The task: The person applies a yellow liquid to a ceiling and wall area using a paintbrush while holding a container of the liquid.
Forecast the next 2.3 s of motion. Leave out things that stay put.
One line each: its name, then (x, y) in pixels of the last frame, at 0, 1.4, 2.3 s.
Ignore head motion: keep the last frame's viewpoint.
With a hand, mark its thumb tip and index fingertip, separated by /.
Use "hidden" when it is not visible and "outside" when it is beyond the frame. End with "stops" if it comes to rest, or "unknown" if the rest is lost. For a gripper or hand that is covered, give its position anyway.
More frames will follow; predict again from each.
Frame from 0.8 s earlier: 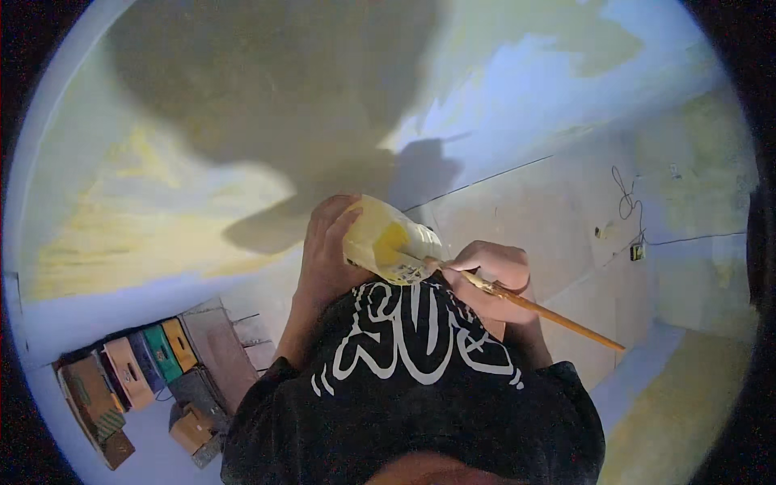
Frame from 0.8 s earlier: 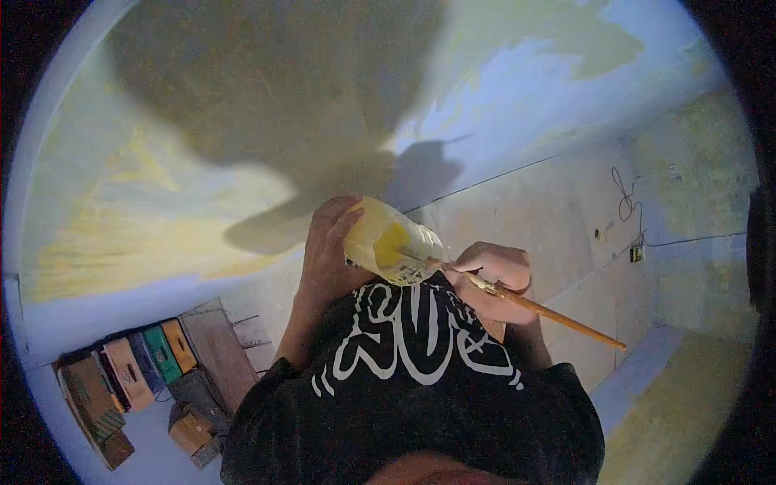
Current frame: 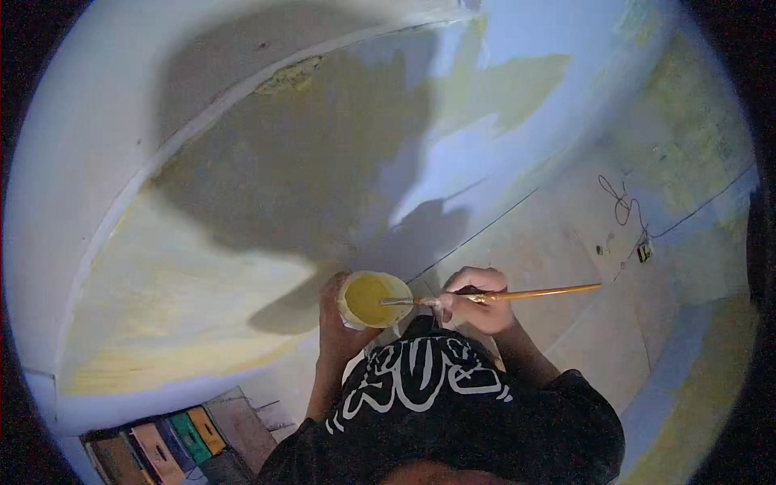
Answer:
plastic cup of yellow paint: (375, 299) (400, 252) (418, 246)
long wooden paintbrush: (490, 297) (528, 102) (538, 141)
left hand: (388, 319)/(346, 278) (423, 265)/(377, 235) (437, 256)/(395, 230)
right hand: (443, 297)/(446, 299) (474, 94)/(473, 73) (487, 133)/(481, 116)

